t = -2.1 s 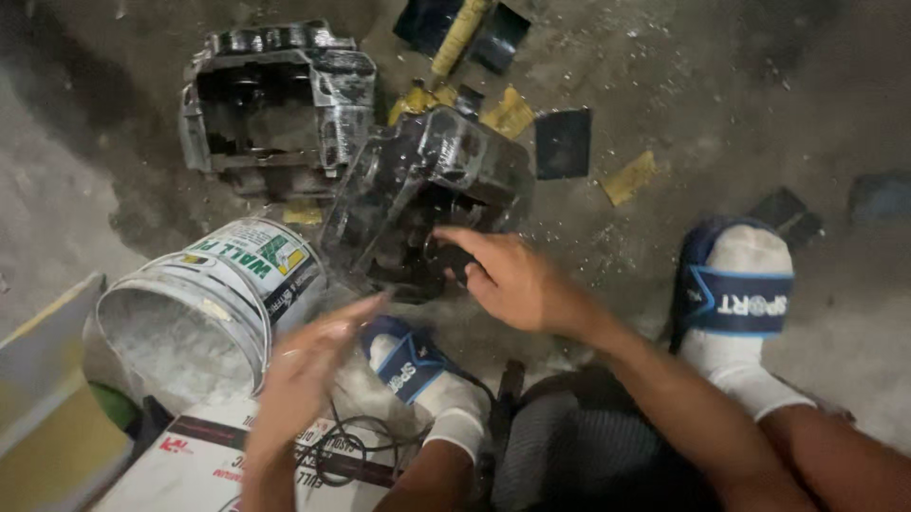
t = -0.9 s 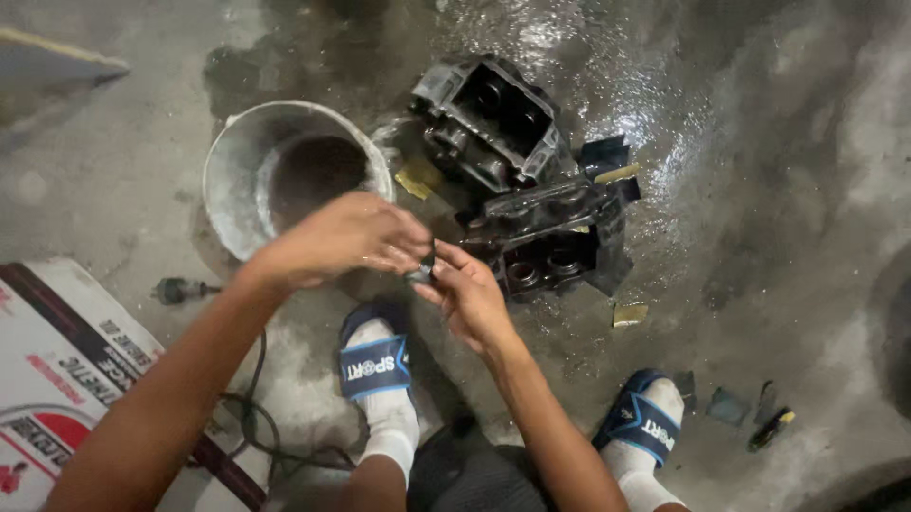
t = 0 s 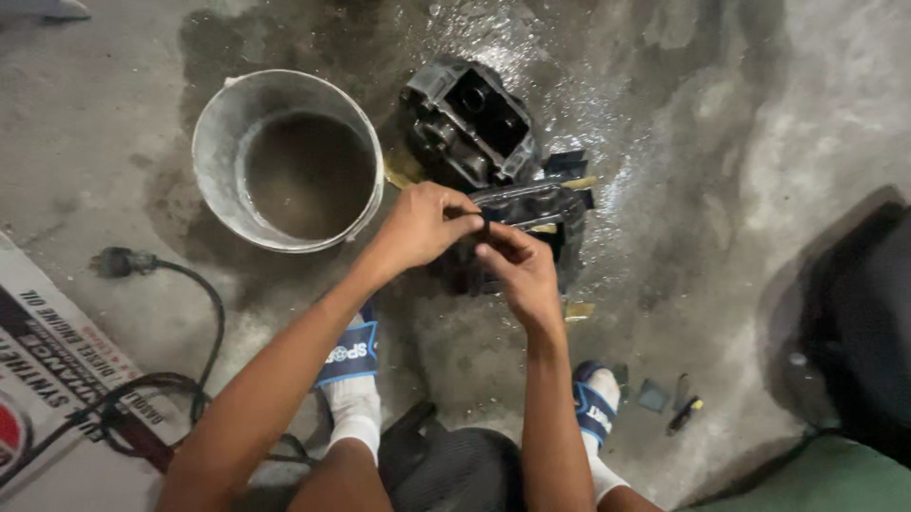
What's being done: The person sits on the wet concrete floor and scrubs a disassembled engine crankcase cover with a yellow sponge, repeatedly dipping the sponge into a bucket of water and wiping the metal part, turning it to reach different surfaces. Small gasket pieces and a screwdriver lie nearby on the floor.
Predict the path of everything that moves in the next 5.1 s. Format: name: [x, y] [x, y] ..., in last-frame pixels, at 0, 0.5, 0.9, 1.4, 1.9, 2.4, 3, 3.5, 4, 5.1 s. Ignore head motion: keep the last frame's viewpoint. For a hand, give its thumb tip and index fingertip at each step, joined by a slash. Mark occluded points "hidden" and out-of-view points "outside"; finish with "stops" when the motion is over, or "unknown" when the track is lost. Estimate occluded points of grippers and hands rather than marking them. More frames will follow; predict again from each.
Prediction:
small yellow and black sandpaper piece: [481, 228] [530, 257] [476, 273] [469, 272] [460, 268] [455, 274] [456, 272] [455, 265] [454, 270] hidden
left hand: [474, 223]/[473, 211] [486, 202]/[493, 193] [476, 202]/[483, 187] [470, 194]/[478, 176] [468, 191]/[476, 171] [461, 190]/[469, 168] [458, 189]/[465, 165] [454, 193]/[463, 171] [453, 195]/[460, 172] [461, 186]/[467, 161]
right hand: [477, 252]/[481, 227] [517, 258]/[521, 248] [474, 277]/[475, 262] [446, 279]/[461, 252] [442, 294]/[461, 258] [432, 301]/[455, 259] [434, 308]/[470, 247] [432, 308]/[470, 242] [429, 307]/[470, 239] [437, 280]/[459, 219]

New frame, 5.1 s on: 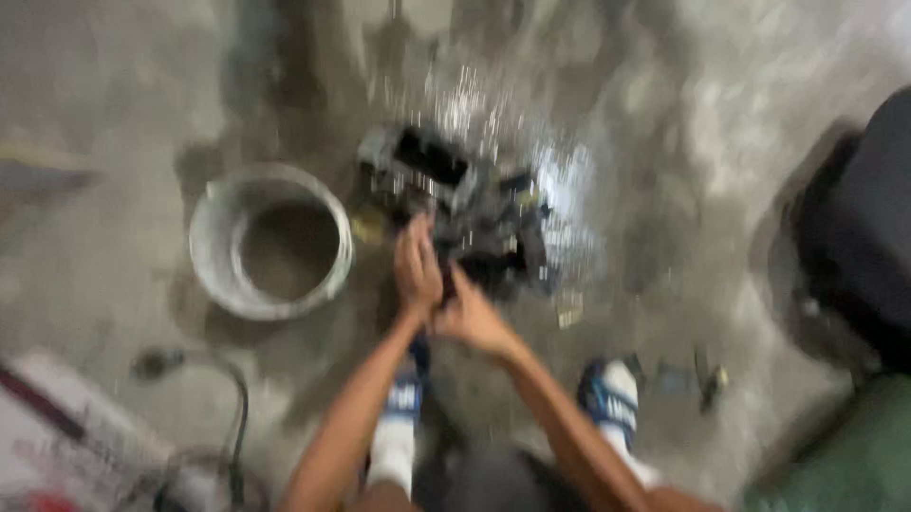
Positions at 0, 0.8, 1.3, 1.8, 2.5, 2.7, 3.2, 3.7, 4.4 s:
small yellow and black sandpaper piece: hidden [447, 291] [454, 288] [453, 289] [457, 280] [460, 281] [467, 284] hidden hidden
right hand: [426, 316]/[436, 258] [427, 311]/[441, 250] [440, 306]/[442, 252] [440, 312]/[446, 256] [448, 302]/[447, 258] [452, 303]/[454, 266] [463, 301]/[468, 271] [445, 306]/[462, 272] [420, 304]/[446, 256]

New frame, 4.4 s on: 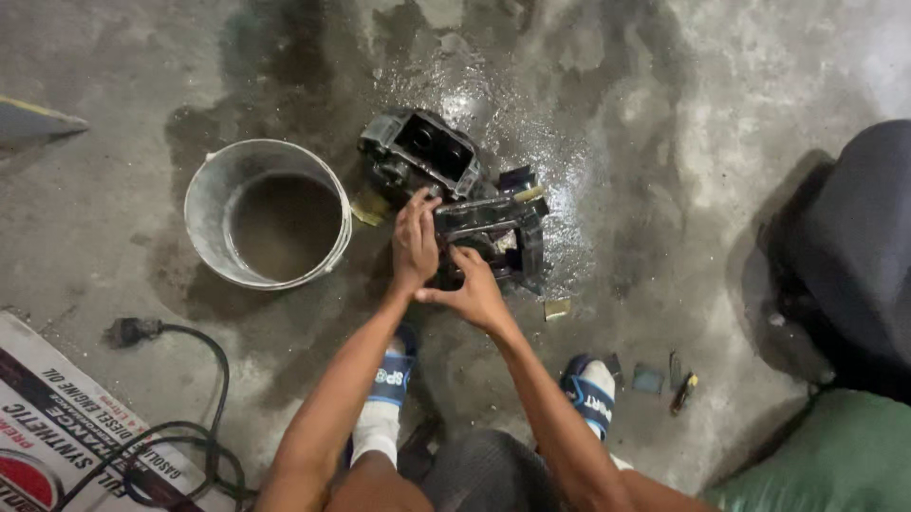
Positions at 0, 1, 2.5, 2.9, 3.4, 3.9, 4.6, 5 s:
small yellow and black sandpaper piece: hidden hidden [403, 292] [378, 282] [463, 281] [379, 284] [438, 273] [435, 282]
left hand: [428, 209]/[432, 189] [423, 208]/[427, 188] [232, 202]/[231, 218] [353, 241]/[357, 251] [238, 237]/[225, 246] [293, 226]/[304, 245] [251, 257]/[246, 236] [272, 226]/[282, 247]
right hand: [416, 290]/[443, 245] [421, 284]/[441, 264] [390, 288]/[400, 293] [378, 298]/[381, 265] [473, 278]/[471, 268] [388, 290]/[386, 264] [440, 286]/[442, 258] [436, 295]/[436, 274]

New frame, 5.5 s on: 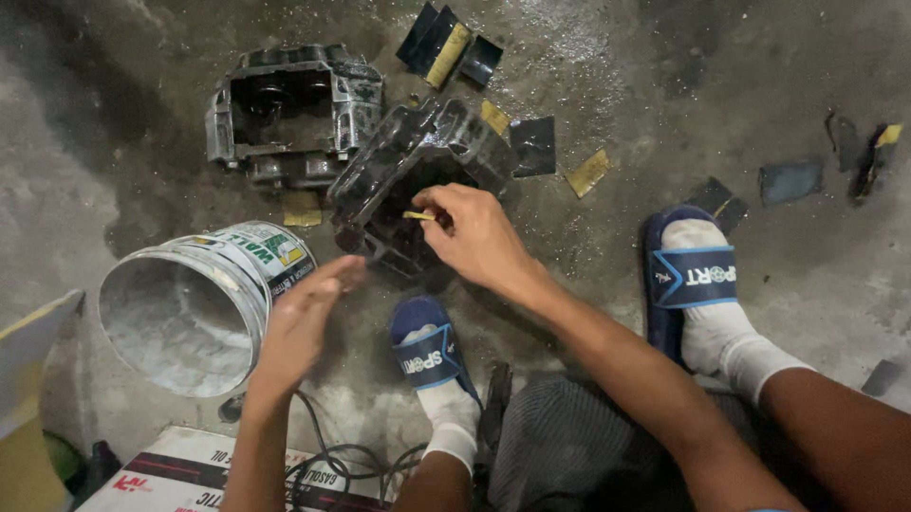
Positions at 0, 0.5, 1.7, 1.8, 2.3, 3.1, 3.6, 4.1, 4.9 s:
small yellow and black sandpaper piece: [420, 216] [423, 244] hidden hidden hidden [391, 258] [387, 260] [383, 263] [572, 147]
dark wet metal caliper housing: [420, 185] [420, 186] [421, 154] [422, 157] [415, 163] [424, 181] stops
left hand: [333, 284]/[351, 263] [363, 208]/[349, 181] [355, 170]/[343, 137] [352, 170]/[340, 138] [346, 175]/[332, 140] [377, 266]/[369, 246] [287, 268]/[279, 262] [364, 284]/[366, 254] [477, 222]/[459, 189]
right hand: [430, 225]/[421, 205] [426, 288]/[424, 205] [387, 190]/[412, 204] [397, 186]/[413, 201] [422, 204]/[428, 173] [420, 271]/[408, 230] [408, 303]/[399, 283] [443, 229]/[416, 221] [576, 140]/[572, 120]

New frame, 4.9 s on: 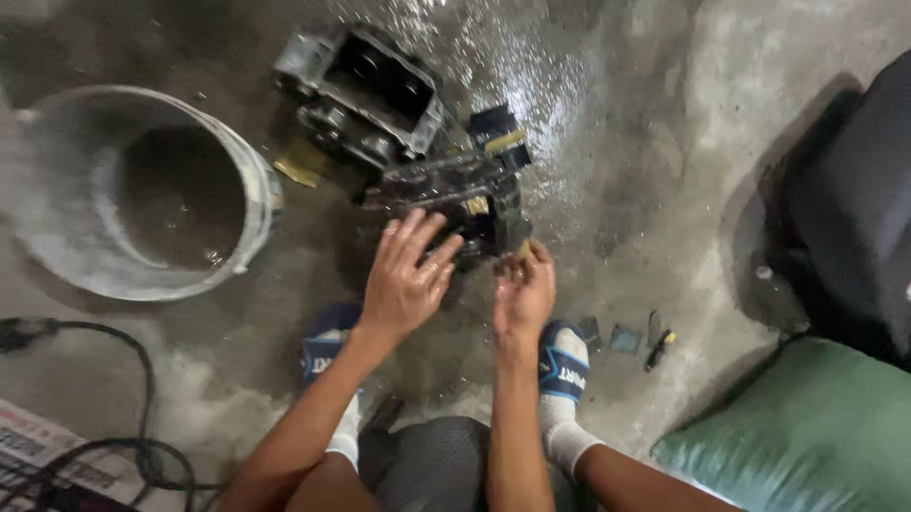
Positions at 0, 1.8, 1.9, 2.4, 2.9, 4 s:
small yellow and black sandpaper piece: [521, 255] hidden hidden [346, 282] hidden [393, 184]
dark wet metal caliper housing: [446, 212] [446, 212] [446, 212] [446, 212] [446, 212] [416, 232]
left hand: [445, 269]/[453, 238] [189, 253]/[177, 225] [162, 300]/[157, 274] [301, 272]/[314, 253] [197, 158]/[178, 157] [407, 196]/[400, 185]
right hand: [527, 252]/[529, 238] [433, 205]/[443, 179] [450, 242]/[462, 216] [346, 281]/[346, 245] [383, 150]/[382, 107] [444, 185]/[462, 164]

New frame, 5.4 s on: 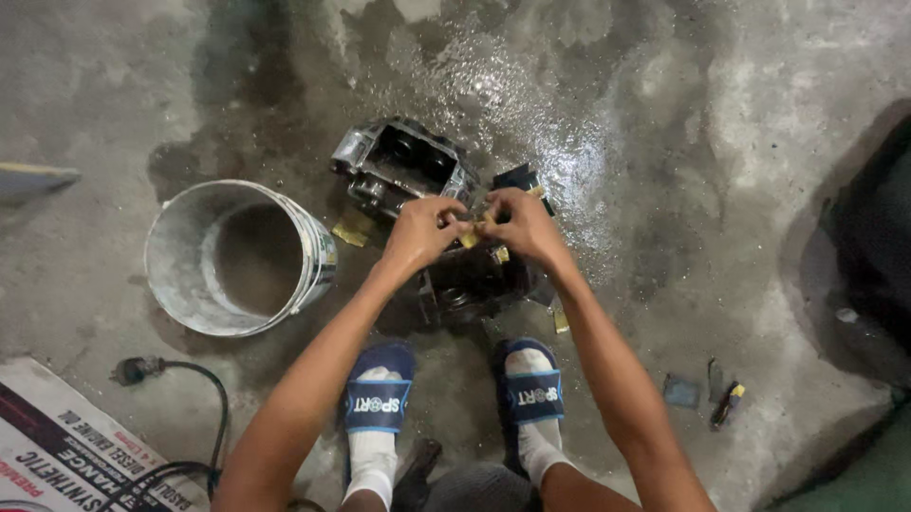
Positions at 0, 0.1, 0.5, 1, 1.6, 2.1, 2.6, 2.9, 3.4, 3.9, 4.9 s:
small yellow and black sandpaper piece: [470, 233] [475, 230] [459, 232] [465, 231] [465, 231] [437, 240] [421, 231] [444, 218] [443, 223] [441, 217] [443, 215]
left hand: [462, 224]/[460, 208] [448, 220]/[446, 206] [434, 235]/[436, 219] [428, 233]/[432, 215] [452, 265]/[453, 234] [438, 278]/[442, 250] [420, 281]/[429, 240] [445, 259]/[451, 232] [444, 256]/[446, 235] [439, 263]/[449, 227] [435, 255]/[442, 230]
right hand: [476, 225]/[488, 216] [484, 230]/[498, 209] [458, 233]/[470, 209] [461, 228]/[455, 204] [467, 199]/[470, 172] [470, 211]/[482, 191] [466, 209]/[480, 195] [469, 210]/[481, 196] [473, 206]/[485, 190] stops

